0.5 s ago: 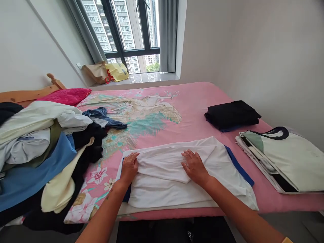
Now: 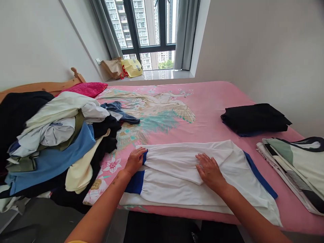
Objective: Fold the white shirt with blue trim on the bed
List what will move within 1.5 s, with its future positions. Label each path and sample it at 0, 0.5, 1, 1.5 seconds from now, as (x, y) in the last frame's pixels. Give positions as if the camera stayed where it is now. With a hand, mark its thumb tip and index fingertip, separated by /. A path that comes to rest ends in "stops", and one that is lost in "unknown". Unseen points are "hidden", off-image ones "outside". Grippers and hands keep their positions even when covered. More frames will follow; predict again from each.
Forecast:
white shirt with blue trim: (198, 177) (195, 177) (191, 175) (186, 171)
left hand: (143, 155)/(148, 150) (149, 165)/(150, 151) (166, 158)/(171, 156) (177, 164)/(175, 150)
right hand: (197, 164)/(195, 156) (180, 164)/(177, 158) (181, 160)/(176, 156) (197, 157)/(202, 148)

